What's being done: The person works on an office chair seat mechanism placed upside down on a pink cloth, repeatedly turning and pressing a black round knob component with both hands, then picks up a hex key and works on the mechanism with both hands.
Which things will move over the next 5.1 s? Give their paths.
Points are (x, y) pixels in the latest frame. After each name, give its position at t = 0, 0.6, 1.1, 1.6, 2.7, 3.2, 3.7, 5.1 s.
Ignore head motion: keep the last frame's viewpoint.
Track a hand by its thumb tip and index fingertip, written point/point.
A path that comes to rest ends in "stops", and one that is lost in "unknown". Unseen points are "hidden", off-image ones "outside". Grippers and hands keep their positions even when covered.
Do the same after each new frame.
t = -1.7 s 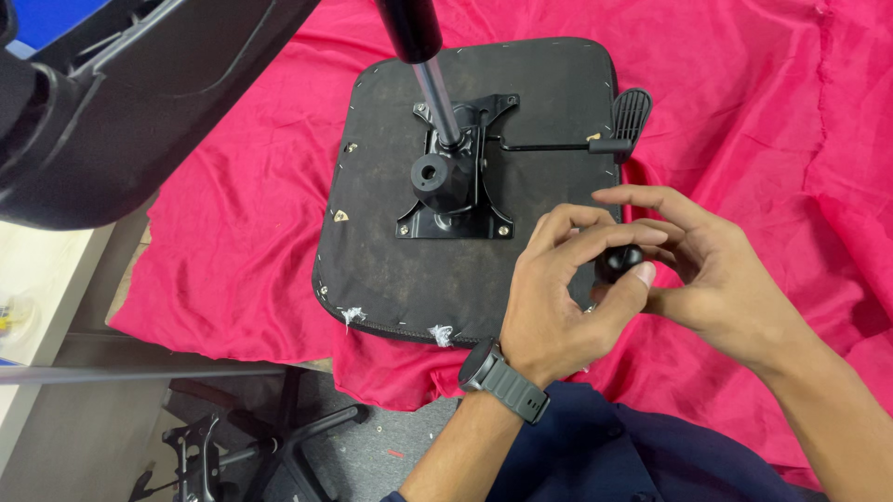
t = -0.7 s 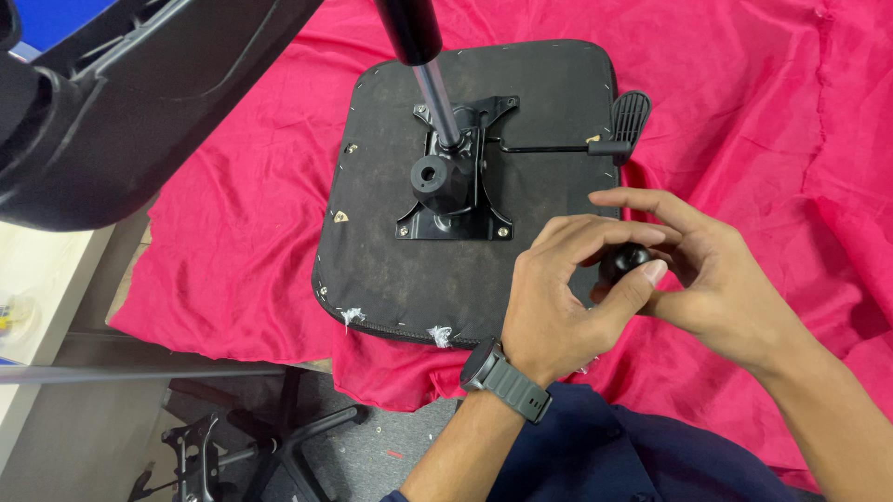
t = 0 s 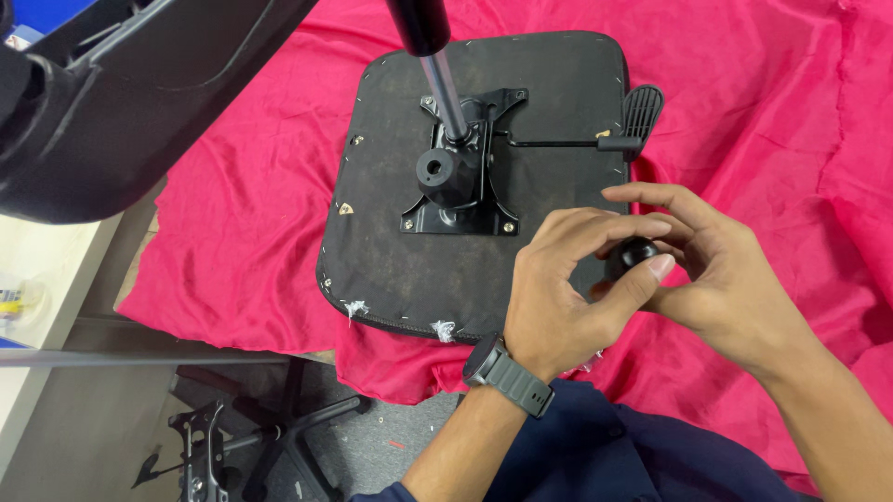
black round knob-handled tool: (631, 258) (619, 268) (621, 263) (617, 266) (619, 267) (623, 261) (619, 263) (608, 258)
left hand: (662, 268)/(656, 239) (653, 276)/(652, 260) (655, 270)/(654, 249) (657, 263)/(660, 248) (665, 269)/(656, 254) (659, 261)/(655, 247) (656, 262)/(652, 250) (634, 243)/(647, 238)

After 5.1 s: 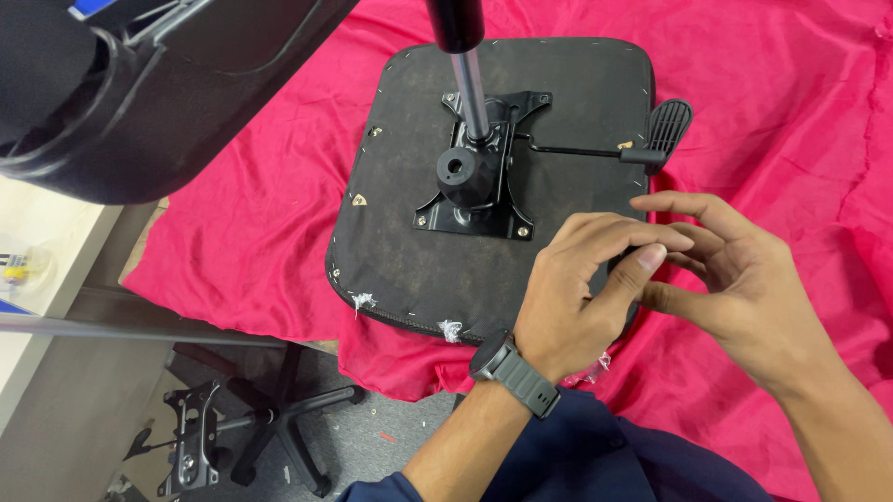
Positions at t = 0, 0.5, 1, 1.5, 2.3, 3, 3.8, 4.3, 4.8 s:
black round knob-handled tool: (628, 265) (620, 268) (622, 268) (620, 270) (634, 265) (632, 262) (639, 271) (639, 270) (646, 268)
left hand: (658, 252)/(671, 248) (658, 258)/(659, 254) (658, 257)/(661, 254) (659, 267)/(663, 261) (661, 268)/(669, 251) (660, 262)/(664, 245) (689, 282)/(680, 261) (685, 277)/(678, 260) (672, 271)/(683, 255)
right hand: (645, 296)/(643, 210) (642, 298)/(638, 202) (641, 301)/(636, 206) (638, 306)/(626, 203) (635, 295)/(627, 199) (643, 296)/(630, 197) (644, 299)/(630, 210) (634, 303)/(623, 199) (656, 310)/(629, 205)

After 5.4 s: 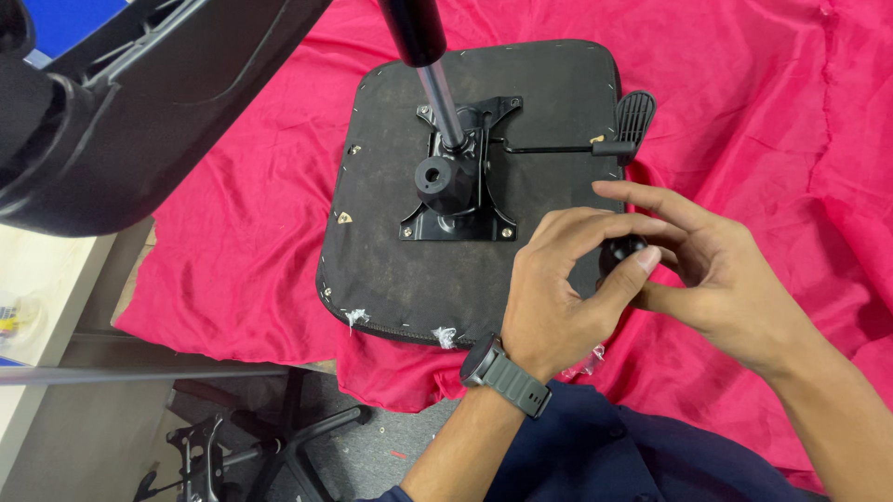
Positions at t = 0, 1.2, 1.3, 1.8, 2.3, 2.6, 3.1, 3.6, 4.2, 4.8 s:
black round knob-handled tool: (622, 254) (622, 259) (620, 260) (619, 260) (616, 258) (620, 260) (614, 256) (609, 266) stops
left hand: (649, 258)/(650, 230) (639, 271)/(649, 245) (651, 271)/(653, 246) (643, 265)/(656, 246) (650, 253)/(653, 235) (649, 260)/(650, 247) (629, 256)/(644, 231) (655, 266)/(650, 246) stops

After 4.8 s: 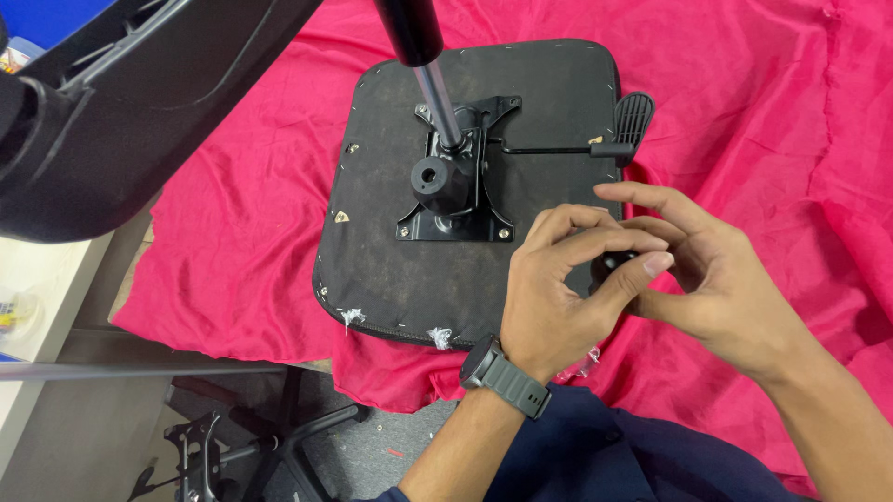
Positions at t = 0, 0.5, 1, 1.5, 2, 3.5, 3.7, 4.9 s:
black round knob-handled tool: (613, 266) (614, 268) (617, 266) (618, 257) (611, 256) (618, 260) (613, 247) (610, 255)
left hand: (658, 264)/(650, 239) (664, 271)/(648, 250) (663, 275)/(654, 253) (646, 259)/(648, 239) (639, 252)/(639, 227) (657, 265)/(649, 229) (635, 248)/(639, 220) (638, 253)/(642, 226)
right hand: (620, 302)/(602, 198) (628, 289)/(605, 210) (633, 290)/(606, 205) (625, 291)/(613, 194) (627, 284)/(613, 191) (627, 292)/(612, 199) (622, 281)/(613, 192) (621, 290)/(615, 200)

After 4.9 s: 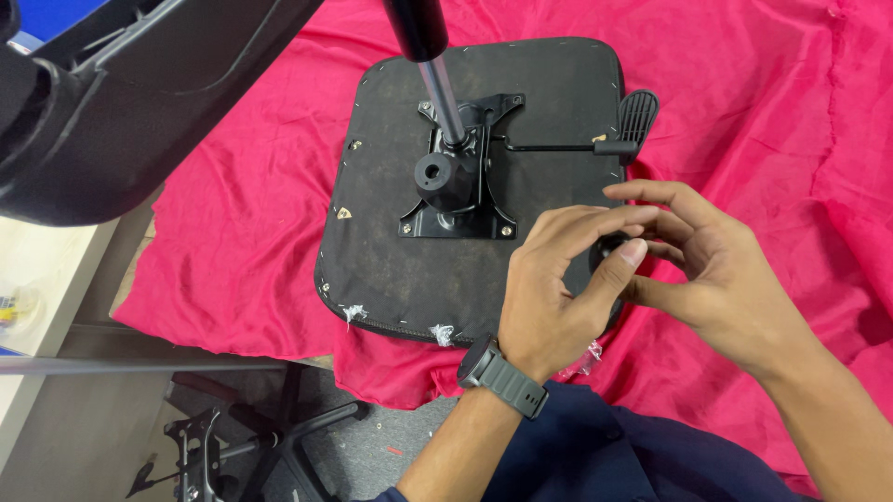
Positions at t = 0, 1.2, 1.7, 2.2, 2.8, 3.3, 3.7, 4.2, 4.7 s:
black round knob-handled tool: (611, 252) (615, 258) (613, 261) (615, 257) (609, 260) (614, 264) (625, 269) (628, 265) (620, 255)
left hand: (639, 250)/(643, 224) (653, 262)/(649, 240) (636, 262)/(649, 250) (651, 257)/(649, 237) (643, 253)/(648, 237) (657, 265)/(647, 246) (673, 272)/(659, 253) (669, 267)/(665, 254) (655, 251)/(655, 236)
right hand: (621, 288)/(616, 197) (623, 290)/(609, 202) (626, 297)/(613, 203) (626, 289)/(611, 193) (622, 290)/(603, 193) (618, 301)/(599, 192) (618, 286)/(604, 207) (630, 285)/(609, 216) (627, 282)/(612, 196)

